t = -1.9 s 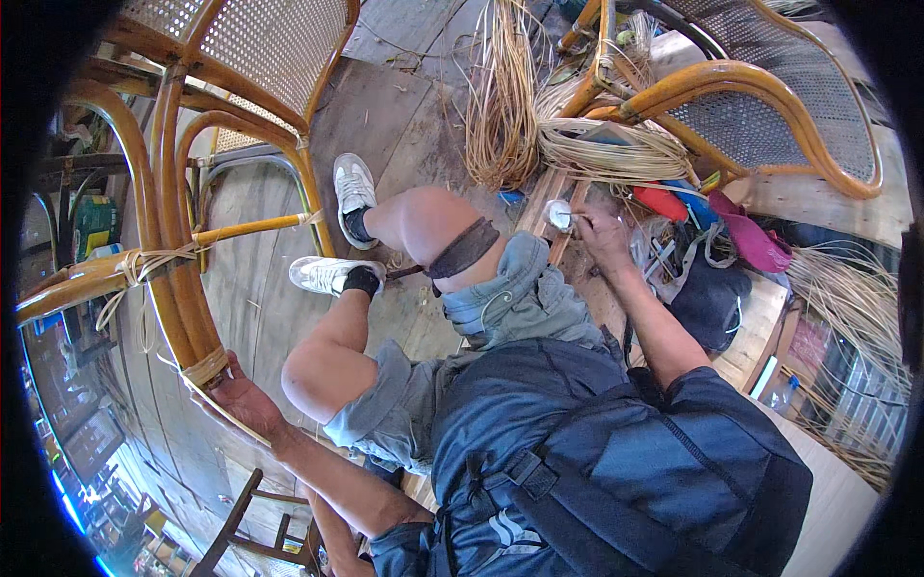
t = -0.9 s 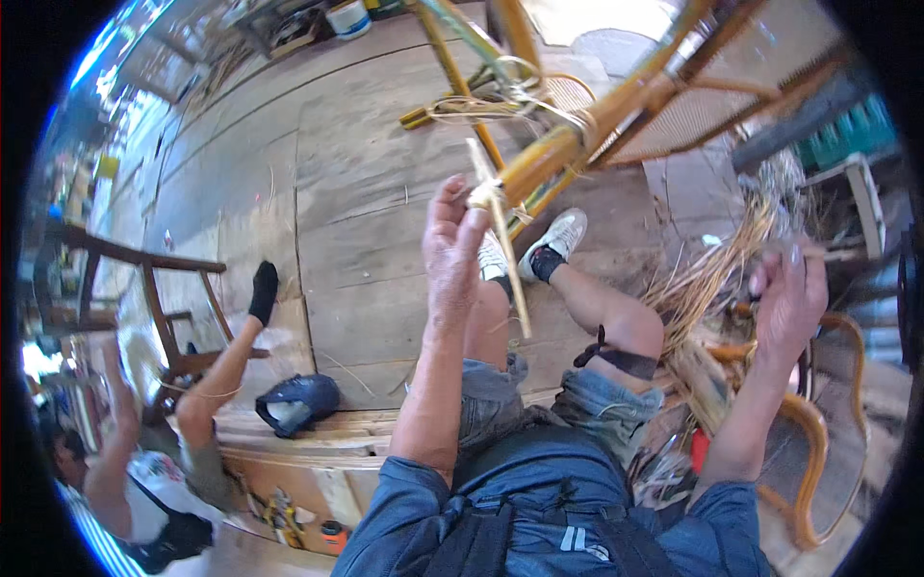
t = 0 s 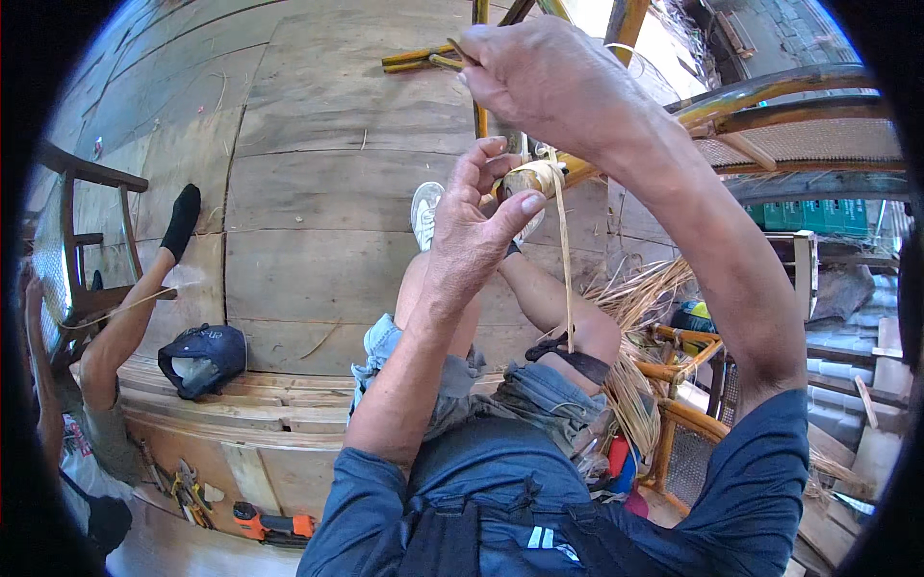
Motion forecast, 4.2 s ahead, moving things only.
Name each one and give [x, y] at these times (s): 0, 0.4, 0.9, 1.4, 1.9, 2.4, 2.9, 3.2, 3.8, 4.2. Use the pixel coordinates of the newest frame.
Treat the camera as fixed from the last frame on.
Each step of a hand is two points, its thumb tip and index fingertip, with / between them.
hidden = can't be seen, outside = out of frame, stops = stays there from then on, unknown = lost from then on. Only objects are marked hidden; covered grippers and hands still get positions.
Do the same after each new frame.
short pale rattan strip: [566, 260] [565, 262] [527, 261] [493, 236] [529, 254] [557, 220] [536, 259] [522, 262] [531, 250] [538, 257]
left hand: [542, 197]/[502, 144] [540, 198]/[499, 144] [497, 170]/[479, 134] [461, 161]/[443, 129] [508, 186]/[490, 151] [525, 200]/[505, 159] [519, 202]/[506, 163] [519, 208]/[504, 169] [500, 185]/[484, 139] [504, 177]/[486, 131]
right hand: [459, 61]/[492, 61] [462, 57]/[489, 53] [794, 273]/[779, 273] [569, 436]/[569, 426] [538, 312]/[564, 284] [651, 288]/[626, 268] [605, 359]/[586, 338] [551, 353]/[549, 337] [536, 373]/[502, 314] [439, 338]/[437, 315]

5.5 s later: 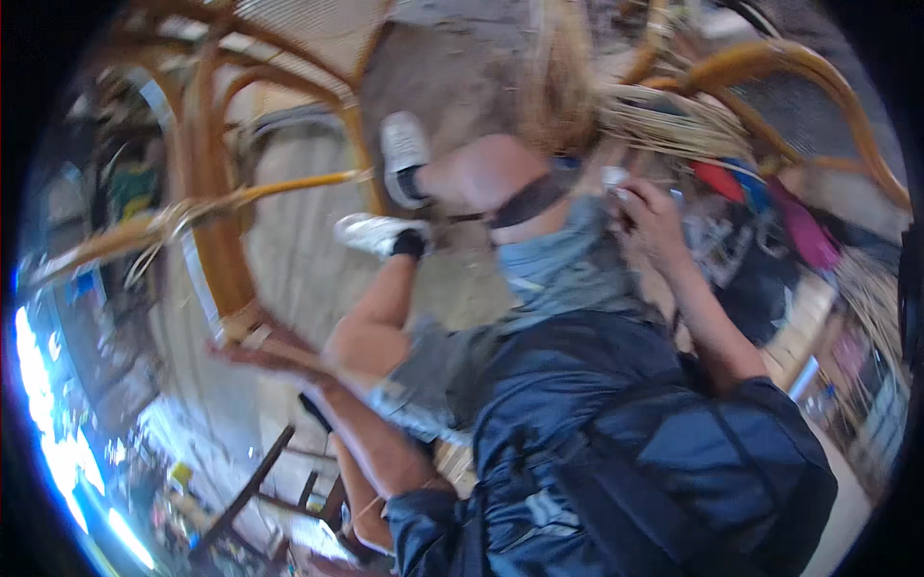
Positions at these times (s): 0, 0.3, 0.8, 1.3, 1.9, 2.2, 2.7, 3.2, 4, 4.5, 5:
dark-handled knife: [682, 233] [682, 233] hidden hidden [237, 275] [204, 259] [213, 331] [224, 325] [332, 156] [479, 148] [479, 142]
short pale rattan strip: [289, 353] [304, 351] [304, 351] [304, 351] [304, 351] [304, 351] [308, 332] [252, 374] [283, 323] [297, 303] [294, 293]
left hand: [251, 300]/[206, 337] [238, 327]/[199, 331] [214, 388]/[211, 347] [214, 374]/[210, 311] [209, 386]/[204, 304] [235, 412]/[225, 343] [324, 345]/[339, 345] [256, 390]/[287, 392] [442, 287]/[427, 269] [310, 304]/[302, 296] [303, 310]/[293, 299]
right hand: [626, 194]/[617, 194] [697, 222]/[695, 218] [664, 320]/[665, 314] [697, 235]/[693, 231] [292, 247]/[302, 231] [275, 248]/[269, 207] [260, 316]/[254, 288] [281, 316]/[266, 290] [399, 155]/[404, 147] [515, 118]/[519, 130] [518, 111]/[526, 125]

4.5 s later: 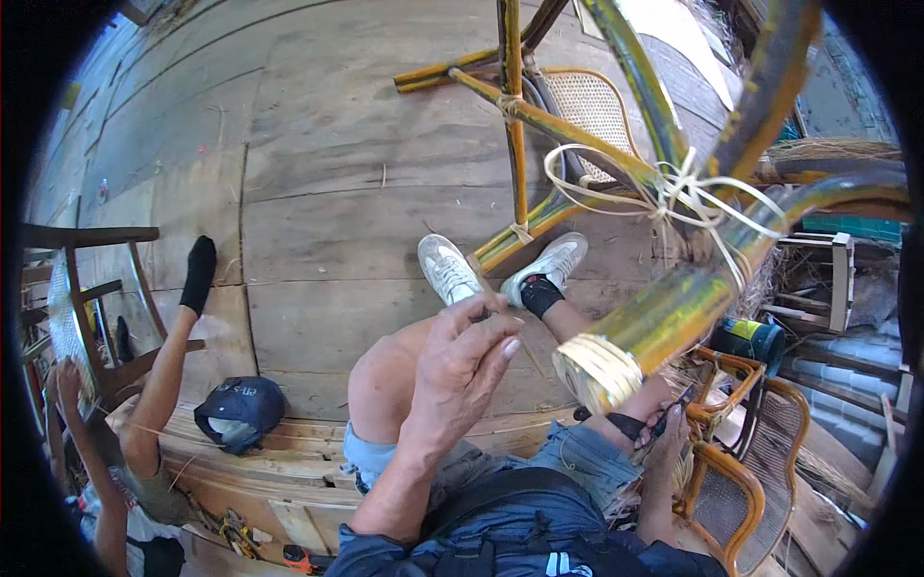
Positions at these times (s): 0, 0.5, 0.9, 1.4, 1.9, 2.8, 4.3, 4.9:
dark-handled knife: [671, 413] [673, 410] [674, 408] [649, 422] [658, 408] [661, 407] [654, 409] [658, 402]
short pale rattan strip: [513, 335] [549, 344] [563, 327] [566, 354] [568, 375] [513, 301] hidden hidden
left hand: [516, 352]/[517, 332] [543, 375]/[551, 356] [527, 358]/[530, 281] [529, 312]/[544, 229] [616, 313]/[549, 214] [459, 273]/[463, 237] [546, 289]/[570, 252] [595, 359]/[585, 306]
right hand: [679, 407]/[666, 406] [687, 410]/[672, 411] [681, 402]/[664, 405] [667, 404]/[650, 407] [664, 406]/[647, 410] [663, 408]/[647, 408] [676, 400]/[649, 398] [679, 395]/[653, 394]

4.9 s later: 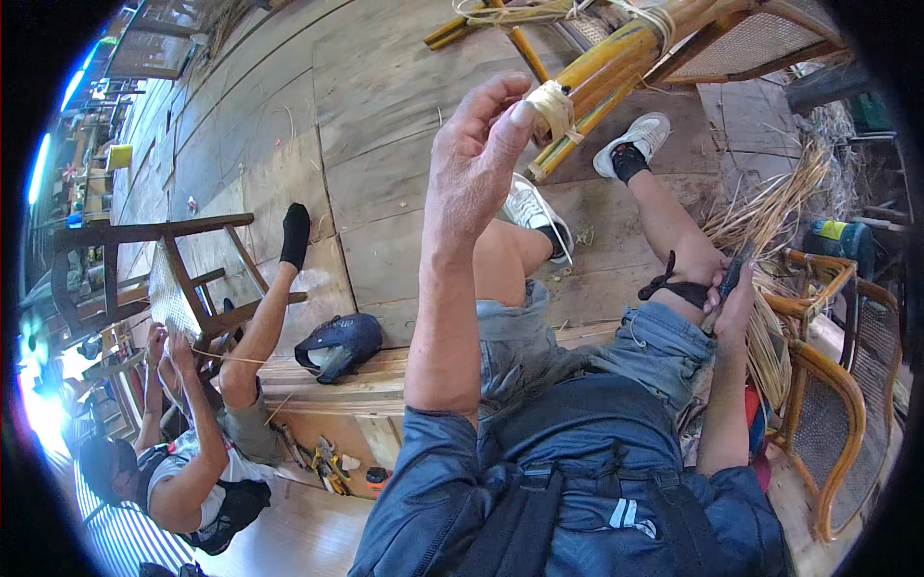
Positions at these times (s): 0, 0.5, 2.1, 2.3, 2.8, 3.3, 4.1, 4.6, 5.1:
long looped rattan strip: outside outside outside outside [543, 12] [544, 2] [541, 7] [573, 5] outside
left hand: [529, 106]/[530, 89] [497, 69]/[504, 63] [537, 30]/[520, 24] [539, 36]/[534, 35] [539, 29]/[561, 30] [589, 33]/[598, 41] [588, 46]/[605, 54] [579, 56]/[602, 60] [591, 50]/[604, 61]
right hand: [753, 261]/[726, 264] [748, 264]/[722, 266] [682, 385]/[688, 379] [678, 392]/[689, 388] [674, 417]/[688, 408] [686, 393]/[697, 385] [688, 320]/[693, 316] [685, 356]/[686, 355] [699, 384]/[700, 382]

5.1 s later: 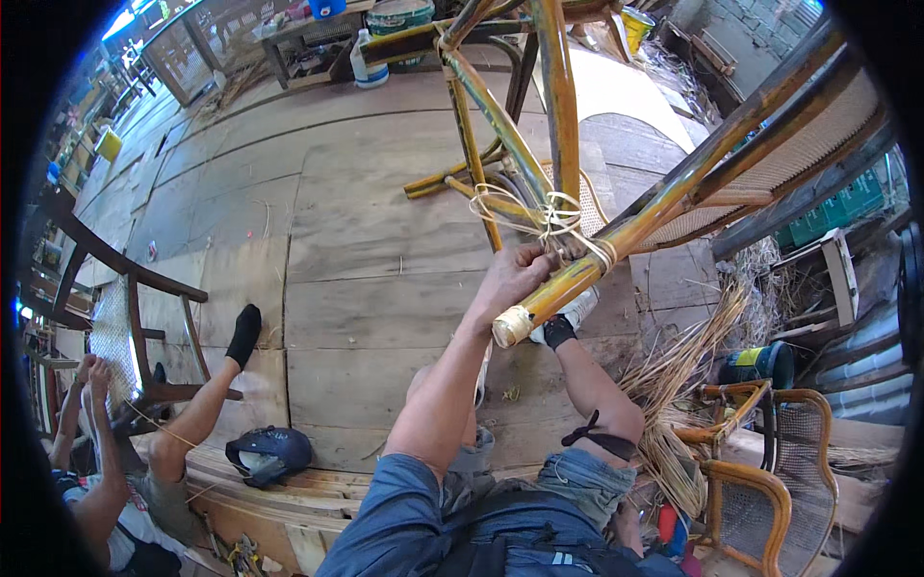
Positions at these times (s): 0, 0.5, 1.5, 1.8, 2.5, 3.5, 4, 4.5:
long looped rattan strip: [531, 216] [533, 221] [536, 227] [536, 228] [550, 234] [526, 255] [601, 305] [604, 249]
left hand: [551, 257]/[558, 265] [530, 286]/[529, 298] [540, 267]/[545, 260] [551, 248]/[558, 250] [559, 250]/[566, 264] [499, 313]/[492, 324] [605, 423]/[599, 414] [556, 250]/[554, 249]
right hand: [616, 511]/[617, 509] [643, 469]/[642, 469] [547, 291]/[541, 283] [613, 298]/[592, 288] [607, 277]/[580, 264] [571, 363]/[563, 358] [605, 311]/[603, 291] [639, 248]/[630, 255]

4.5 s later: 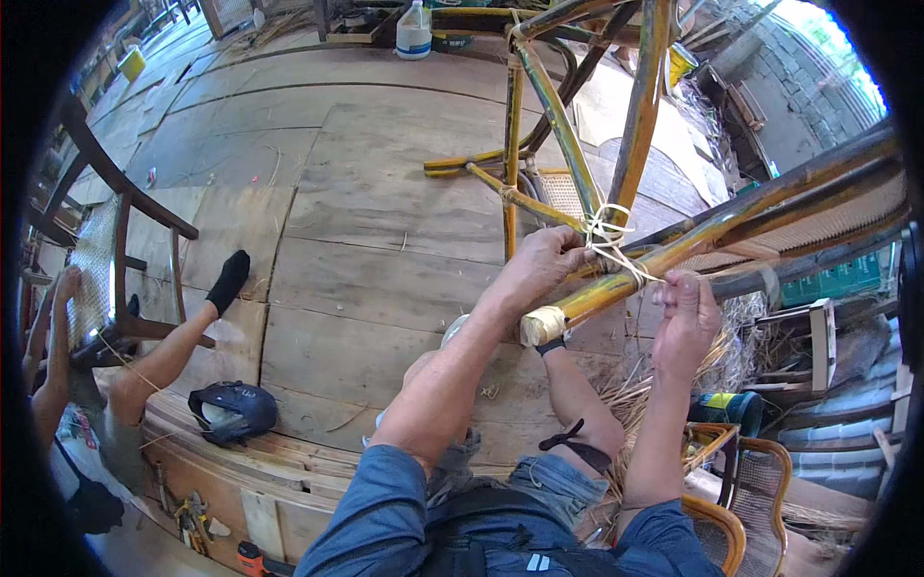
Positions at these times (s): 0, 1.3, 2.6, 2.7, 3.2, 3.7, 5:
long looped rattan strip: [635, 268] [624, 262] [613, 303] [623, 320] [626, 303] [615, 303] [582, 292]
left hand: [584, 259]/[580, 257] [568, 244]/[574, 238] [582, 247]/[579, 251] [582, 248]/[579, 253] [584, 250]/[587, 256] [588, 254]/[588, 256] [586, 252]/[596, 257]
right hand: [672, 275]/[661, 279] [702, 258]/[673, 244] [634, 309]/[634, 274] [655, 303]/[650, 272] [679, 255]/[671, 224] [624, 268]/[608, 237] [612, 263]/[604, 255]

